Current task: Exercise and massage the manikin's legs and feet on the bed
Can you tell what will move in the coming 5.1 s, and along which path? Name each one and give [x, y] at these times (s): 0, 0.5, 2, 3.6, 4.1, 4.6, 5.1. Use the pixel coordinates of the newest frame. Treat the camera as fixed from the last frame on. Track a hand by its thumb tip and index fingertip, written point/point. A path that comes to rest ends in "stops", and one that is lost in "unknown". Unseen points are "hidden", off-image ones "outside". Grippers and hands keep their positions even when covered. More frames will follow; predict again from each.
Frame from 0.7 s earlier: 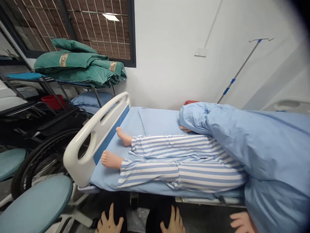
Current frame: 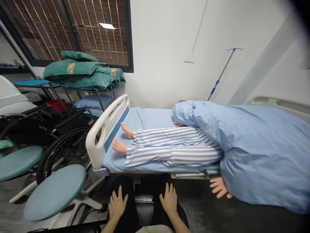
manikin leg in striped pajamas: [166, 136] [166, 136] [166, 117] [165, 122] [168, 120] [186, 109] [183, 109]
left hand: [125, 194]/[120, 186] [131, 177]/[130, 170] [140, 117]/[141, 114] [141, 119]/[140, 115] [141, 120]/[142, 116] [162, 131]/[160, 127] [159, 129]/[156, 126]
right hand: [164, 194]/[167, 183] [162, 191]/[164, 180] [163, 124]/[164, 124] [168, 124]/[164, 123] [171, 120]/[168, 119] [188, 109]/[187, 109] [186, 109]/[185, 109]

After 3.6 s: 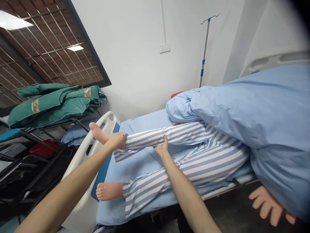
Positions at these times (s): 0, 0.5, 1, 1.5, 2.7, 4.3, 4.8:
manikin leg in striped pajamas: [159, 137] [161, 132] [178, 109] [175, 111] [168, 134] [167, 145] [163, 148]
left hand: [125, 145]/[124, 138] [125, 146]/[126, 140] [159, 148]/[155, 143] [154, 148]/[150, 144] [134, 174]/[134, 162] unknown
right hand: [164, 136]/[159, 135] [165, 130]/[161, 129] [181, 110]/[180, 110] [179, 111]/[178, 111] [171, 135]/[170, 135] [163, 148]/[162, 146] unknown

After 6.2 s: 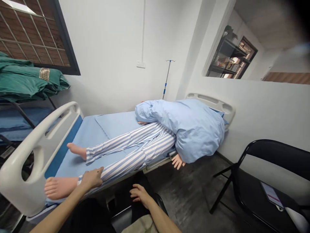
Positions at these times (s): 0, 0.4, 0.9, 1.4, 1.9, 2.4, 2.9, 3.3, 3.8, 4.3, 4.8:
manikin leg in striped pajamas: [138, 159] [142, 162] [148, 152] [151, 149] [151, 145] [151, 143] [153, 140] [152, 137] [154, 136] [156, 131] [155, 131]
left hand: [97, 180]/[103, 172] [103, 193]/[106, 182] [111, 190]/[110, 181] [118, 188]/[116, 177] [117, 182]/[117, 172] [117, 175]/[117, 164] [124, 170]/[124, 159] [130, 166]/[130, 159] [133, 163]/[131, 158] [133, 154]/[133, 147] [134, 154]/[134, 148]
right hand: [133, 191]/[133, 185] [146, 163]/[139, 161] [152, 155]/[147, 154] [155, 151]/[152, 149] [155, 147]/[152, 146] [154, 144]/[151, 142] [157, 140]/[154, 138] [157, 138]/[155, 136] [158, 137]/[156, 135] [160, 129]/[158, 128] [157, 131]/[156, 129]

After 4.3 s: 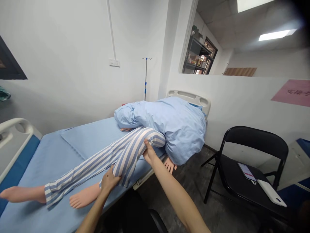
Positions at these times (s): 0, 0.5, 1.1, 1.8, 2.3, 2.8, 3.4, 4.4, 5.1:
manikin leg in striped pajamas: [141, 138] [140, 138] [126, 159] [124, 172] [131, 160] [141, 146] [144, 138] [124, 172] [130, 162]
left hand: [117, 175]/[116, 165] [119, 173]/[118, 165] [81, 205]/[86, 189] [67, 226]/[77, 205] [85, 215]/[89, 197] [108, 193]/[108, 181] [120, 181]/[118, 170] [64, 229]/[75, 205] [77, 217]/[84, 196]
right hand: [146, 139]/[143, 137] [142, 141]/[141, 137] [130, 160]/[123, 160] [130, 171]/[123, 171] [136, 160]/[130, 160] [143, 147]/[140, 145] [147, 140]/[144, 137] [130, 169]/[125, 168] [133, 161]/[130, 159]

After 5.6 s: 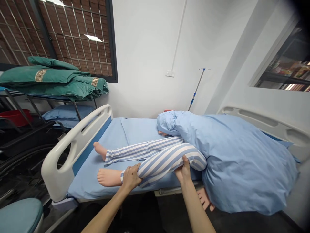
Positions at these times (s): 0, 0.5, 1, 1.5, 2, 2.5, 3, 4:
manikin leg in striped pajamas: [178, 153] [186, 148] [185, 149] [167, 152] [151, 163] [149, 169] [150, 169] [150, 175]
left hand: [139, 177]/[141, 165] [152, 171]/[152, 161] [151, 172]/[152, 162] [129, 169]/[133, 158] [111, 165]/[118, 158] [112, 173]/[118, 165] [111, 176]/[117, 167] outside
right hand: [183, 156]/[180, 151] [193, 151]/[190, 146] [191, 153]/[188, 148] [170, 154]/[169, 150] [153, 164]/[151, 163] [150, 171]/[149, 171] [139, 220]/[141, 219] outside/[140, 229]

